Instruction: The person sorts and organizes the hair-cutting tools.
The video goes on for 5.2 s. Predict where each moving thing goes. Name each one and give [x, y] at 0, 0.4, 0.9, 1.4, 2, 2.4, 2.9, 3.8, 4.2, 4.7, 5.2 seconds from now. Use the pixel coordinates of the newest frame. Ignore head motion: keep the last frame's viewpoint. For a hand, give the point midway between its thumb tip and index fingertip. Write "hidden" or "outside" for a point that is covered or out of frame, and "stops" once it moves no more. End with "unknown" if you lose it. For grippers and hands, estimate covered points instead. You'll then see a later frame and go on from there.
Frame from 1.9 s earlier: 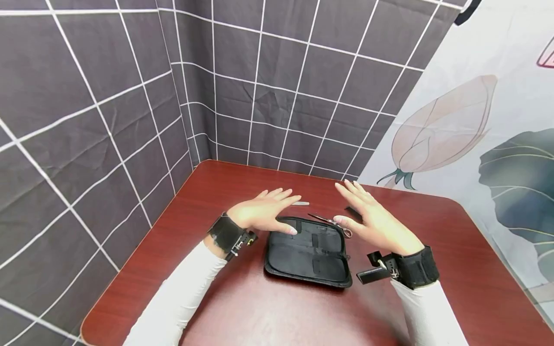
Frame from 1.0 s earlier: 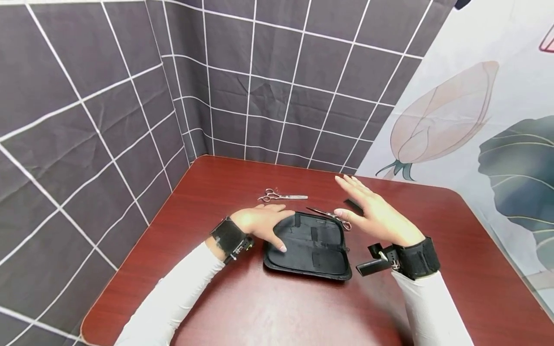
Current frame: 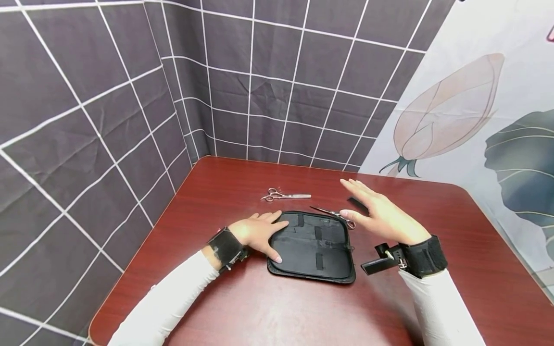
black comb with flat handle: [358, 206] [358, 206] [358, 206] [358, 206] [384, 223] [380, 227] [377, 221] [364, 214] [355, 209] [343, 230] [347, 241]
right hand: [345, 198] [349, 198] [370, 200] [392, 220] [396, 234] [397, 236] [397, 231] [392, 223] [390, 214] [385, 223] [385, 228]

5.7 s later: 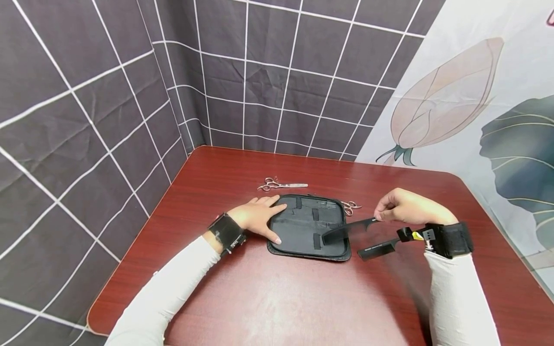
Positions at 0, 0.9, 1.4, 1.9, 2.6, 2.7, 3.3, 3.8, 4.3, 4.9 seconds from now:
black comb with flat handle: [350, 229] [349, 233] [349, 243] [347, 245] stops
right hand: [384, 220] [384, 230] [382, 246] [378, 250] [375, 250] [375, 250] [372, 249] [371, 250] stops

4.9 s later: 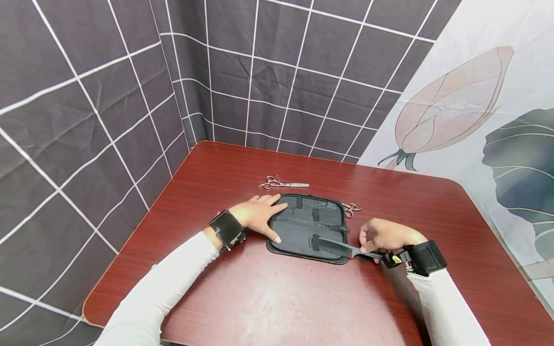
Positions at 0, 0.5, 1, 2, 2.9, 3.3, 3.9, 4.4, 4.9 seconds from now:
black comb with flat handle: [345, 249] [343, 248] [342, 246] [340, 243] [338, 243] stops
right hand: [367, 252] [366, 251] [366, 248] [364, 242] [359, 244] stops

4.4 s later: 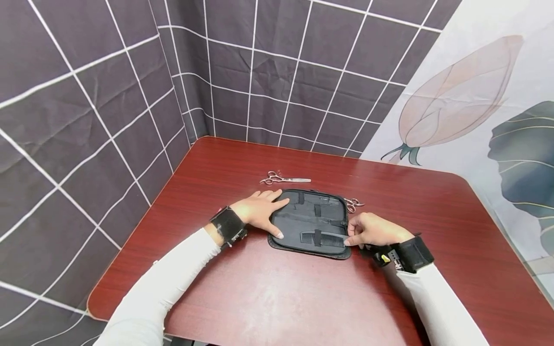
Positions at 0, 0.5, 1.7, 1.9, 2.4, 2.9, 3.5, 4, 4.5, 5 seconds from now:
right hand: [355, 244] [360, 244] [358, 245] [357, 245] [356, 244] [354, 245] [369, 243] [373, 246] [365, 246] [366, 245]

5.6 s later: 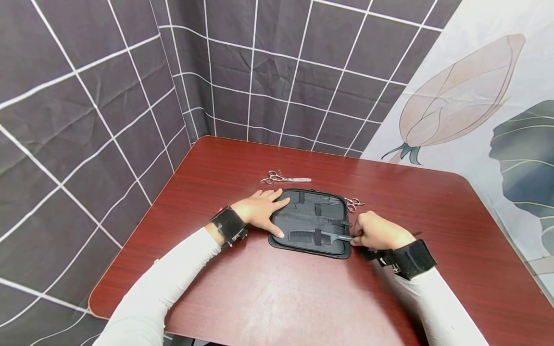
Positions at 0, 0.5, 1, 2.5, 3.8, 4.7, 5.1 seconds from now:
black comb with flat handle: [325, 237] [322, 237] [319, 237] [310, 235] [311, 233] stops
right hand: [363, 243] [360, 244] [356, 241] [348, 239] [350, 234] [352, 245] [349, 244]

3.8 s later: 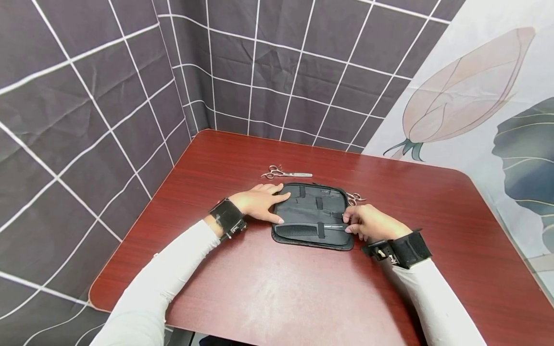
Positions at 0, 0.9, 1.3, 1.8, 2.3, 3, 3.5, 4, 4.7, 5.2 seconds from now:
black rat-tail comb: [369, 249] [369, 249] [369, 249] [369, 249] [369, 249] [369, 249] [388, 240] [389, 240] [383, 232] [391, 229]
right hand: [351, 231] [353, 241] [350, 241] [356, 242] [358, 243] [385, 221] [419, 234] [415, 238] [415, 238] [427, 236]

